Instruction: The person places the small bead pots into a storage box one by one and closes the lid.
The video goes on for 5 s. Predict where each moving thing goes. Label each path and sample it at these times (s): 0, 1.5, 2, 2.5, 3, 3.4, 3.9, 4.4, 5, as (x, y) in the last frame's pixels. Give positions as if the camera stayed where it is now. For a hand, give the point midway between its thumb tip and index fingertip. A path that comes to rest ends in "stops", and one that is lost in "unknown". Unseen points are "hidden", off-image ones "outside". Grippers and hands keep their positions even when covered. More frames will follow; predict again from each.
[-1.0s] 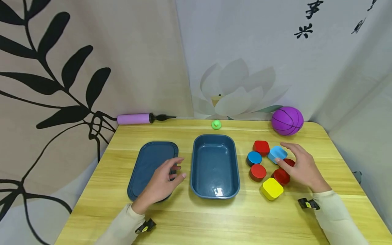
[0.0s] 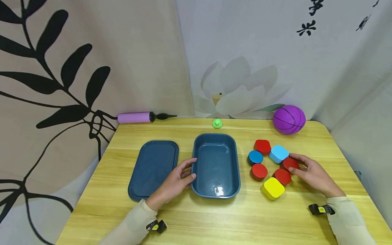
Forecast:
round red bead pot: (289, 165) (289, 157) (272, 155) (248, 156) (227, 163) (212, 173) (203, 181) (201, 185) (200, 186)
right hand: (284, 161) (284, 154) (267, 153) (243, 154) (220, 162) (205, 173) (196, 182) (195, 185) (200, 174)

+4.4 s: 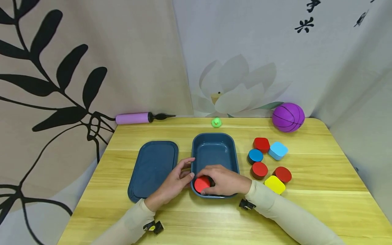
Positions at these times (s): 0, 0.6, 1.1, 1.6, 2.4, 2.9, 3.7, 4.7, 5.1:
square light blue bead pot: (278, 150) (278, 150) (278, 150) (278, 150) (278, 150) (276, 151) (273, 144) (240, 151) (227, 160)
right hand: (195, 185) (201, 174) (221, 153) (253, 139) (272, 143) (271, 147) (269, 141) (236, 150) (222, 158)

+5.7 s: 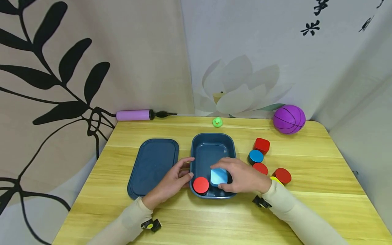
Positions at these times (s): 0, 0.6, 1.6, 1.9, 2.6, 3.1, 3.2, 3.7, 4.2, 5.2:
round red bead pot: (282, 176) (282, 176) (282, 176) (282, 176) (282, 176) (282, 176) (282, 176) (283, 176) (285, 171) (263, 153)
right hand: (211, 177) (210, 185) (229, 160) (243, 154) (269, 160) (276, 169) (276, 171) (276, 175) (279, 171) (257, 152)

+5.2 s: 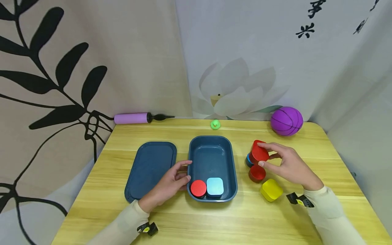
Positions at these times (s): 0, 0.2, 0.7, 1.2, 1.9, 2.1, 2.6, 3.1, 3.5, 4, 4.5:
round red bead pot: (259, 155) (248, 153) (224, 154) (206, 163) (198, 173) stops
right hand: (254, 154) (244, 152) (219, 153) (201, 163) (193, 172) (193, 172) (197, 168) (218, 158) (243, 155) (256, 167) (254, 173)

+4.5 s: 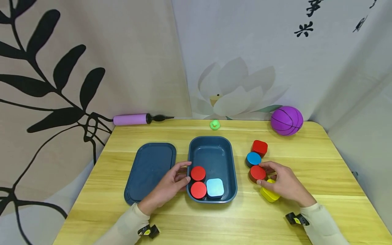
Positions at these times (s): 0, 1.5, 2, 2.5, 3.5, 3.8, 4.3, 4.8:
round red bead pot: (257, 174) (244, 159) (229, 155) (217, 162) (213, 172) stops
right hand: (254, 174) (240, 159) (225, 154) (211, 162) (207, 173) (207, 170) (223, 159) (250, 158)

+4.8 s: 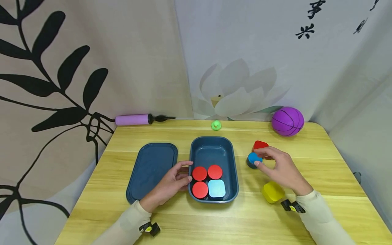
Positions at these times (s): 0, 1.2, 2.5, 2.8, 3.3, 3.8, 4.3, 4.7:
square yellow bead pot: (273, 192) (273, 192) (261, 171) (252, 163) (232, 155) (211, 152) (203, 154) (199, 159)
right hand: (251, 158) (267, 191) (255, 169) (246, 162) (227, 154) (205, 150) (200, 153) (196, 159)

